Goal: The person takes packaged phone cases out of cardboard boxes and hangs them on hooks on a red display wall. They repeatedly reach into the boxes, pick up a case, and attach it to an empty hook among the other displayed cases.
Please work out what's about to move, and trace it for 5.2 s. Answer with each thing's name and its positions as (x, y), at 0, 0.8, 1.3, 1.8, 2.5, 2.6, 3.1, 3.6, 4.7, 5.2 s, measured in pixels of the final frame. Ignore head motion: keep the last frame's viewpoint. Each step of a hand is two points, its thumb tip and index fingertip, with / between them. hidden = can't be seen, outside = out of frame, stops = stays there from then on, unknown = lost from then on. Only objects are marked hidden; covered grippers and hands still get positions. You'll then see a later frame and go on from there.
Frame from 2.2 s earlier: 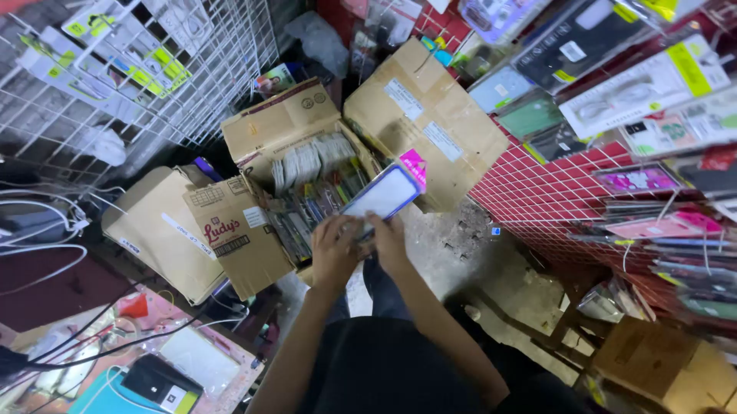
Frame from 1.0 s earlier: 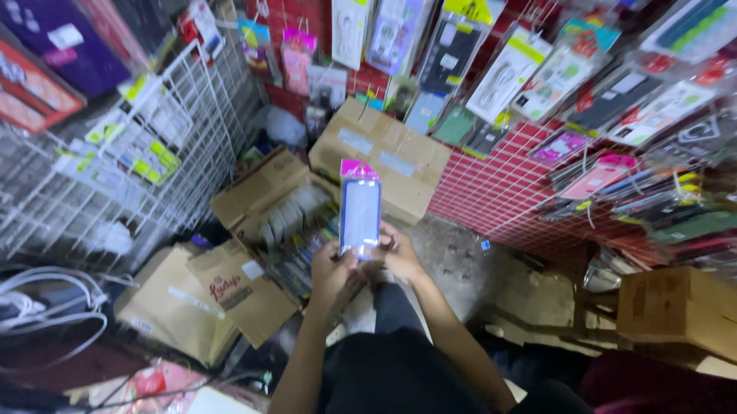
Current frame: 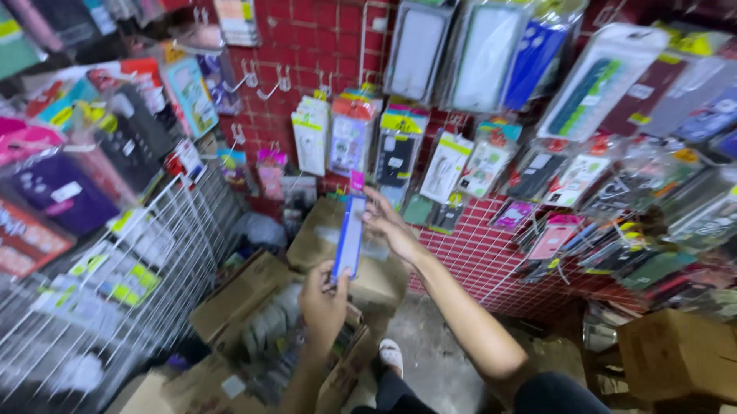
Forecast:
blue phone case in pink-topped packet: (349, 235) (408, 72) (418, 64) (414, 64) (426, 95) stops
teal patterned phone case in clear packet: hidden hidden hidden hidden hidden hidden hidden hidden (266, 370) (272, 352)
left hand: (346, 272)/(335, 264) (387, 104)/(381, 99) (396, 87)/(391, 85) (392, 93)/(386, 91) (315, 248)/(313, 241) (299, 285)/(299, 281) (286, 372)/(286, 365) (290, 384)/(278, 382) (270, 381)/(261, 375) (266, 366)/(244, 369)
right hand: (368, 215)/(367, 190) (429, 21)/outside (436, 8)/outside (435, 38)/outside (341, 192)/(333, 177) (333, 221)/(325, 207) (300, 354)/(294, 350) (291, 387)/(288, 375) (275, 388)/(273, 373) (277, 349)/(271, 341)

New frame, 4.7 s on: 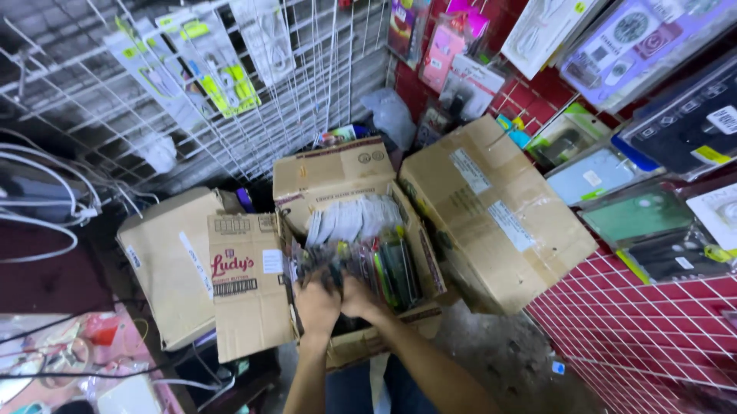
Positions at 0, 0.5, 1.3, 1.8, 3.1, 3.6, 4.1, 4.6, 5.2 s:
teal patterned phone case in clear packet: (329, 265) (350, 254) (367, 245) (403, 256) outside hidden hidden hidden hidden
left hand: (329, 281)/(324, 268) (337, 266)/(313, 251) (347, 288)/(348, 279) (377, 300)/(370, 286) outside unknown
right hand: (327, 287)/(333, 270) (355, 255)/(353, 240) (375, 249)/(374, 229) (417, 241)/(423, 215) outside unknown

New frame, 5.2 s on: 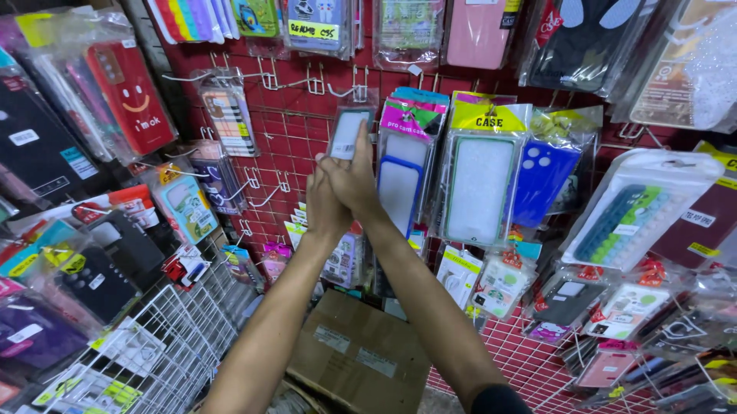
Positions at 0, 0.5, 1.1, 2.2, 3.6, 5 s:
teal patterned phone case in clear packet: (348, 133) (355, 133) (340, 159) stops
left hand: (358, 186)/(352, 164) (359, 194)/(356, 168) (323, 262)/(318, 240) outside outside outside
right hand: (321, 157)/(363, 119) (323, 173)/(351, 143) (285, 244)/(309, 207) outside outside outside

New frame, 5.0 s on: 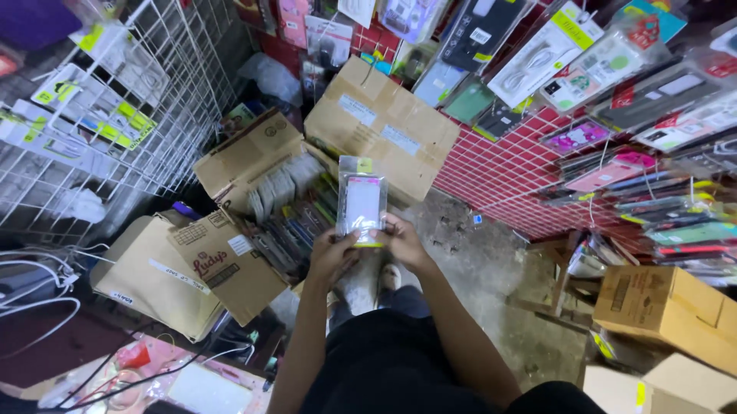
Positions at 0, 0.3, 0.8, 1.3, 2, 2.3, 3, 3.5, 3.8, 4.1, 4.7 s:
purple patterned phone case in yellow-trimmed packet: (362, 206) (390, 202) (450, 176) (515, 171) (472, 3) outside outside outside outside outside outside
left hand: (356, 233)/(356, 234) (381, 229)/(380, 227) (421, 210)/(419, 209) (489, 217)/(482, 202) (418, 51)/(414, 15) outside outside outside outside outside (316, 131)/(307, 113)
right hand: (371, 234)/(368, 220) (397, 223)/(394, 215) (444, 199)/(444, 189) (468, 187)/(440, 174) (438, 76)/(444, 71) outside outside outside outside outside (403, 178)/(404, 147)

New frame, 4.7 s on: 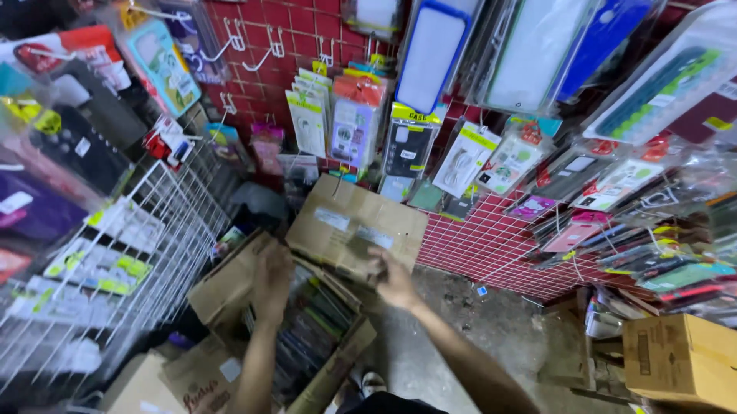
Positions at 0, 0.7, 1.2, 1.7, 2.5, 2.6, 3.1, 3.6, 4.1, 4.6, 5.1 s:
black checkered phone case in red-topped packet: hidden hidden hidden hidden (293, 348) (296, 342) (300, 325) (310, 290) (352, 277) (351, 278) (337, 157)
left hand: (287, 256)/(278, 242) (296, 379)/(278, 373) (308, 382)/(300, 383) (284, 377)/(283, 367) (291, 380)/(287, 378) (299, 375)/(300, 369) (307, 361)/(301, 365) (320, 322)/(314, 311) (349, 314)/(337, 302) (346, 313)/(340, 313) (318, 202)/(308, 200)
right hand: (375, 275)/(369, 249) (315, 366)/(316, 353) (301, 357)/(298, 349) (290, 377)/(290, 374) (311, 358)/(313, 356) (316, 355)/(312, 353) (319, 344)/(313, 339) (320, 304)/(315, 303) (361, 290)/(354, 287) (361, 290)/(354, 274) (350, 178)/(364, 122)

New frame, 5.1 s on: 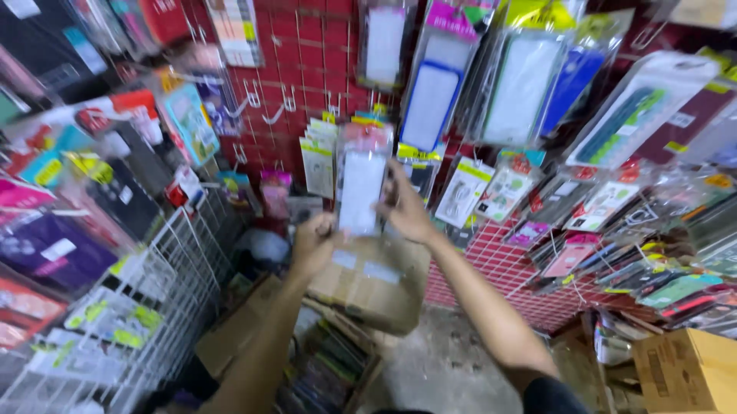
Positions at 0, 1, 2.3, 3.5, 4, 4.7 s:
black checkered phone case in red-topped packet: (362, 190) (386, 45) (371, 72) hidden hidden hidden
pale pink phone case in clear packet: hidden hidden hidden (272, 413) outside (312, 369)
left hand: (345, 232)/(336, 230) (370, 93)/(358, 54) (322, 242)/(320, 233) (294, 400)/outside outside (325, 401)/(324, 392)
right hand: (376, 208)/(387, 157) (407, 67)/(395, 5) (384, 188)/(390, 155) outside outside (340, 391)/(337, 381)

